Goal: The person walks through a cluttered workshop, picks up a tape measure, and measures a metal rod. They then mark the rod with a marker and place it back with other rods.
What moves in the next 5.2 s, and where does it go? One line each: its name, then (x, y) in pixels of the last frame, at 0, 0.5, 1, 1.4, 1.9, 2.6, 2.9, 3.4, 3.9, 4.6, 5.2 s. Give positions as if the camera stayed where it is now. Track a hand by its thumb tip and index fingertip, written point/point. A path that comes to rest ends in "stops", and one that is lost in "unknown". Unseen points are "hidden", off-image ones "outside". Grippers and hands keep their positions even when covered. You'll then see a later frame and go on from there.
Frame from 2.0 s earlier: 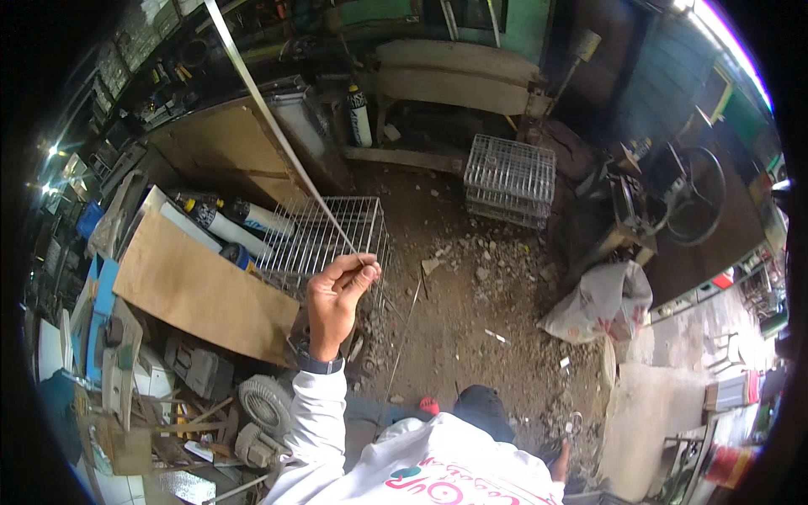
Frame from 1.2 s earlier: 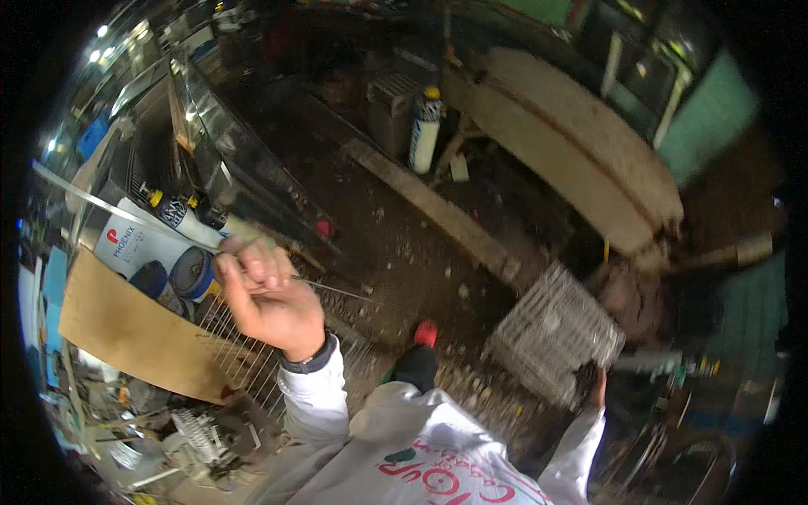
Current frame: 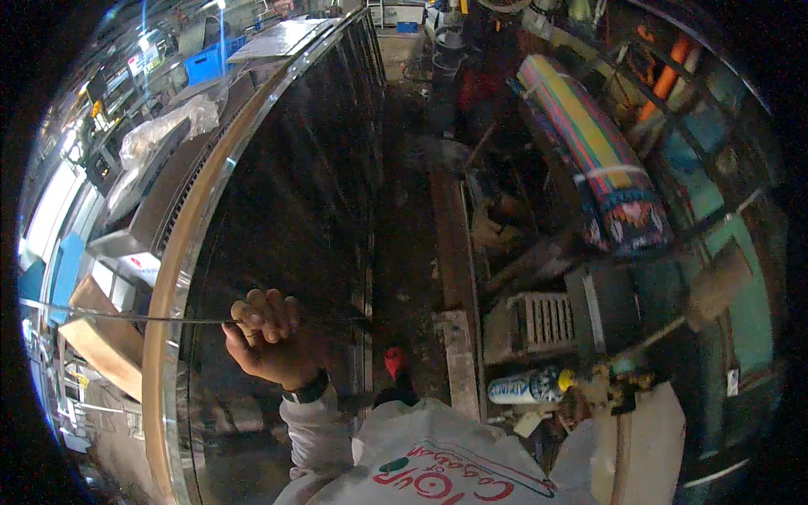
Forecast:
thin metal rod: (240, 322) (295, 120) (351, 43) (358, 34) (371, 20) (380, 11) (378, 7) (384, 5) outside outside (327, 23)
yellow and black tape measure: hidden hidden (498, 192) hidden hidden (420, 54) (426, 54) (429, 56) (426, 36) (402, 31) (388, 29)
left hand: (217, 320)/(252, 334) (282, 118)/(304, 124) (343, 43)/(353, 40) (352, 31)/(359, 35) (368, 20)/(373, 21) (378, 9)/(380, 12) (376, 5)/(379, 9) (380, 2)/(385, 5) outside outside (330, 24)/(329, 24)
right hand: (572, 392)/(564, 392) (497, 320)/(493, 330) (497, 181)/(496, 190) (470, 164)/(473, 178) (451, 121)/(452, 131) (418, 50)/(418, 56) (424, 49)/(426, 57) (426, 52)/(430, 61) (423, 33)/(427, 39) (415, 37)/(418, 42) (383, 28)/(387, 31)

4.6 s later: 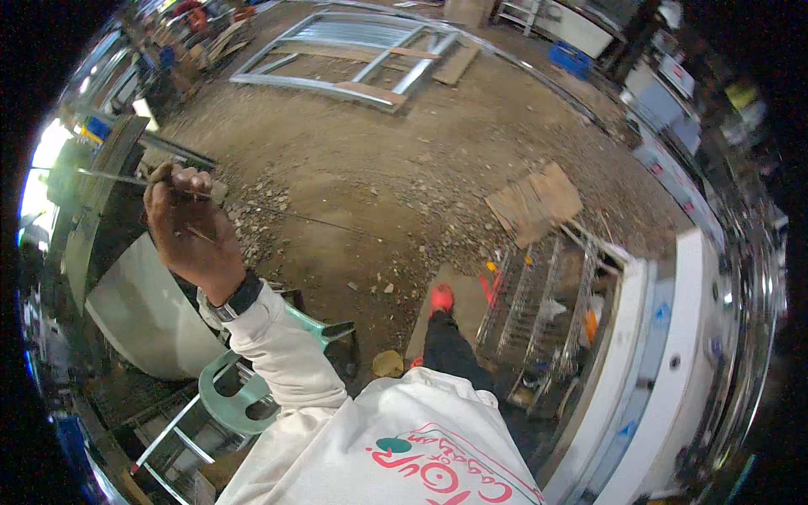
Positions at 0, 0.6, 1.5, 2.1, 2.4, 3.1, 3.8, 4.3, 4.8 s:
thin metal rod: (183, 191) (198, 173) (175, 81) (160, 79) (154, 71) (104, 111) (80, 173) (72, 193) (67, 212)
yellow and black tape measure: (504, 315) (500, 146) (300, 45) (244, 34) (222, 47) (142, 84) (101, 131) (75, 172) (62, 200)
left hand: (156, 194)/(170, 171) (215, 165)/(213, 166) (177, 79)/(179, 81) (165, 74)/(166, 75) (157, 68)/(157, 69) (106, 109)/(106, 109) (78, 174)/(78, 175) (72, 192)/(73, 193) (63, 216)/(64, 217)
right hand: (521, 379)/(514, 386) (485, 134)/(491, 150) (319, 72)/(323, 80) (241, 30)/(243, 36) (222, 42)/(220, 49) (142, 85)/(144, 89) (101, 133)/(104, 136) (76, 176)/(79, 177) (63, 207)/(68, 206)

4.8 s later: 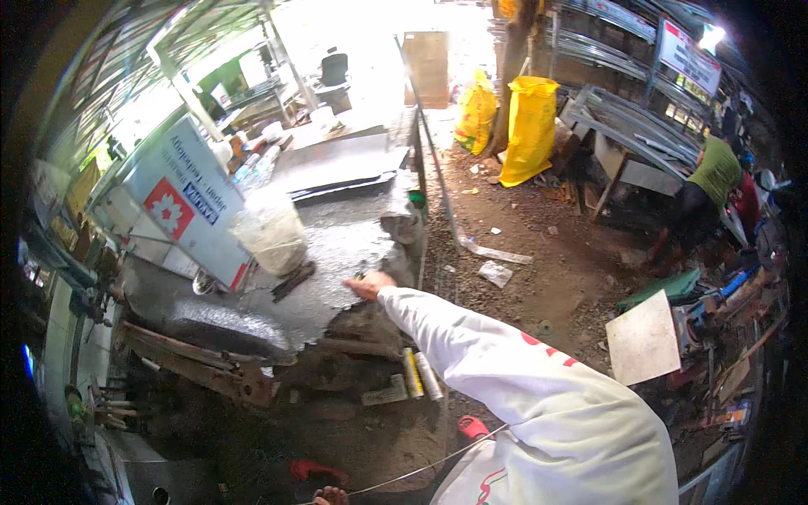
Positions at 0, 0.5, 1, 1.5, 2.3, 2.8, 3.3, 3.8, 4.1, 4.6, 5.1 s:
thin metal rod: (343, 495) (291, 496) outside outside outside outside outside outside (350, 504) outside (349, 494)
yellow and black tape measure: (359, 280) (362, 258) (357, 251) (346, 261) (336, 269) (336, 269) (336, 269) (326, 266) (319, 483) (389, 472) (358, 492)
left hand: (317, 498)/(318, 491) (288, 496)/(293, 490) outside/(312, 504) outside outside/(317, 499) outside outside outside (342, 490)/(349, 483) (361, 501)/(362, 503) (353, 495)/(347, 490)
right hand: (344, 281)/(364, 287) (360, 239)/(390, 232) (364, 245)/(382, 226) (350, 248)/(365, 226) (239, 363)/(250, 346) (253, 389)/(254, 372) (250, 346)/(247, 328) (339, 254)/(342, 241) (345, 479)/(315, 467) (409, 462)/(394, 456) (369, 455)/(358, 450)

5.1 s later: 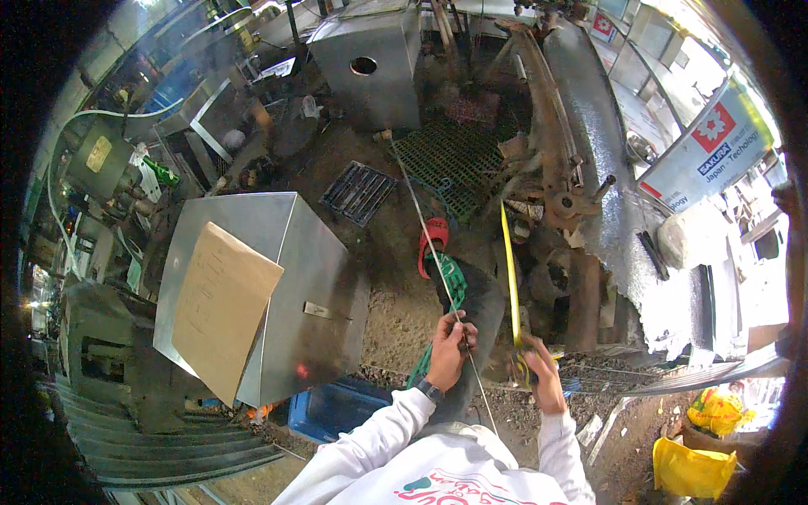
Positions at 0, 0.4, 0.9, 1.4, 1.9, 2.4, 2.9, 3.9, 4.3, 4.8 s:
thin metal rod: (457, 316) (456, 323) (457, 318) (456, 321) (442, 331) (435, 329) (436, 345) (434, 382) (431, 382) (436, 353)
yellow and black tape measure: (523, 366) (438, 231) (423, 216) (450, 256) (516, 424) (510, 462) (533, 470) outside outside outside
left hand: (458, 322)/(461, 312) (462, 341)/(461, 321) (464, 336)/(464, 316) (460, 330)/(460, 312) (434, 306)/(435, 294) (428, 297)/(432, 285) (419, 293)/(430, 286) (396, 278)/(409, 269) (394, 276)/(407, 268) (406, 280)/(416, 278)
right hand: (529, 355)/(524, 336) (435, 214)/(435, 204) (419, 198)/(419, 192) (445, 241)/(445, 230) (505, 424)/(501, 412) (503, 465)/(500, 451) (521, 473)/(522, 459) outside stops

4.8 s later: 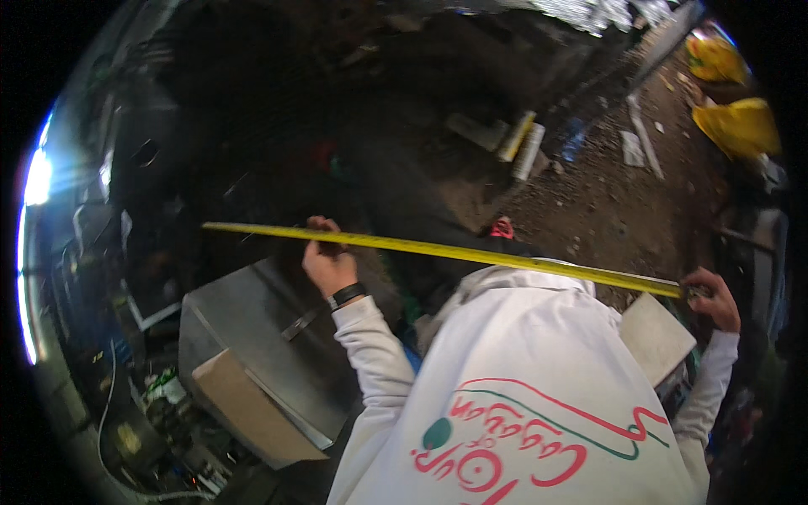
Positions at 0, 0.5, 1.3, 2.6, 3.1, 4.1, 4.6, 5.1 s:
thin metal rod: (404, 245) (368, 250) (356, 242) (373, 257) (346, 248) (338, 240) stops
yellow and black tape measure: (694, 292) (697, 289) (659, 288) (426, 289) (357, 295) stops
white marker pen: hidden hidden hidden hidden (591, 4) (463, 69) (333, 182) (340, 198)
left hand: (309, 232)/(313, 220) (312, 240)/(305, 229) (296, 232)/(290, 219) (293, 243)/(289, 232) (280, 245)/(273, 236) (283, 236)/(278, 228) stops
right hand: (696, 311)/(686, 286) (700, 305)/(689, 283) (659, 302)/(658, 278) (536, 1)/(539, 3) (594, 10)/(598, 9) outside (333, 202)/(335, 203) (335, 224)/(334, 219)

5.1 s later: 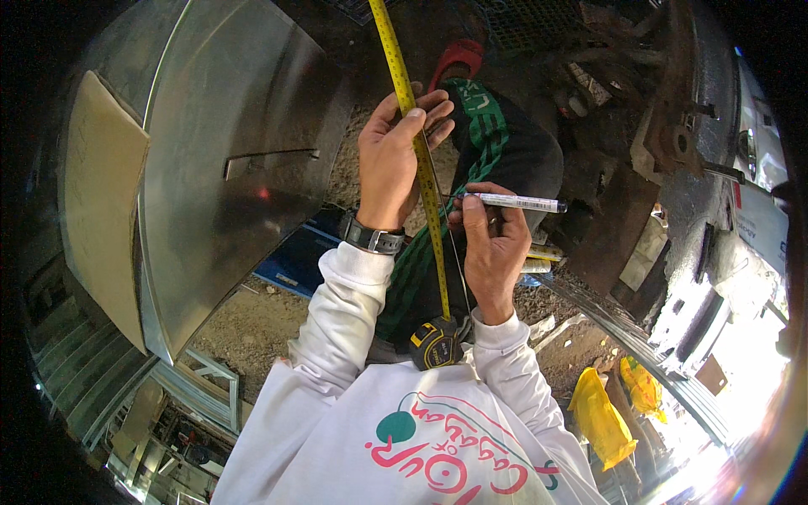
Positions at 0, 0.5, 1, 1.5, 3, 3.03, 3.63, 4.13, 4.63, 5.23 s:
thin metal rod: (441, 199) (443, 207) (450, 227) (456, 198) (416, 145) (408, 144) (498, 197) (519, 237) (539, 259) (537, 257)
yellow and black tape measure: (436, 343) (436, 341) (434, 346) (485, 334) (678, 349) stops
white marker pen: (509, 201) (528, 215) (440, 366) (480, 343) (677, 298) (677, 290) (568, 240) (651, 292) (652, 280) (649, 281)
black marker cap: hidden hidden hidden hidden hidden hidden (552, 224) (536, 239) (554, 262) (568, 286)
left hand: (420, 109)/(421, 87) (419, 108)/(420, 88) (417, 96)/(416, 77) (424, 69)/(440, 64) (417, 111)/(421, 112) (416, 113)/(419, 113) (508, 213)/(513, 194) (522, 253)/(529, 243) (537, 277)/(540, 269) (542, 276)/(540, 270)
right hand: (470, 198)/(470, 187) (488, 199)/(491, 186) (409, 356)/(436, 331) (467, 319)/(498, 309) (678, 286)/(684, 284) (677, 281)/(685, 279) (557, 231)/(580, 201) (635, 295)/(617, 269) (633, 292)/(621, 271) (622, 312)/(597, 274)

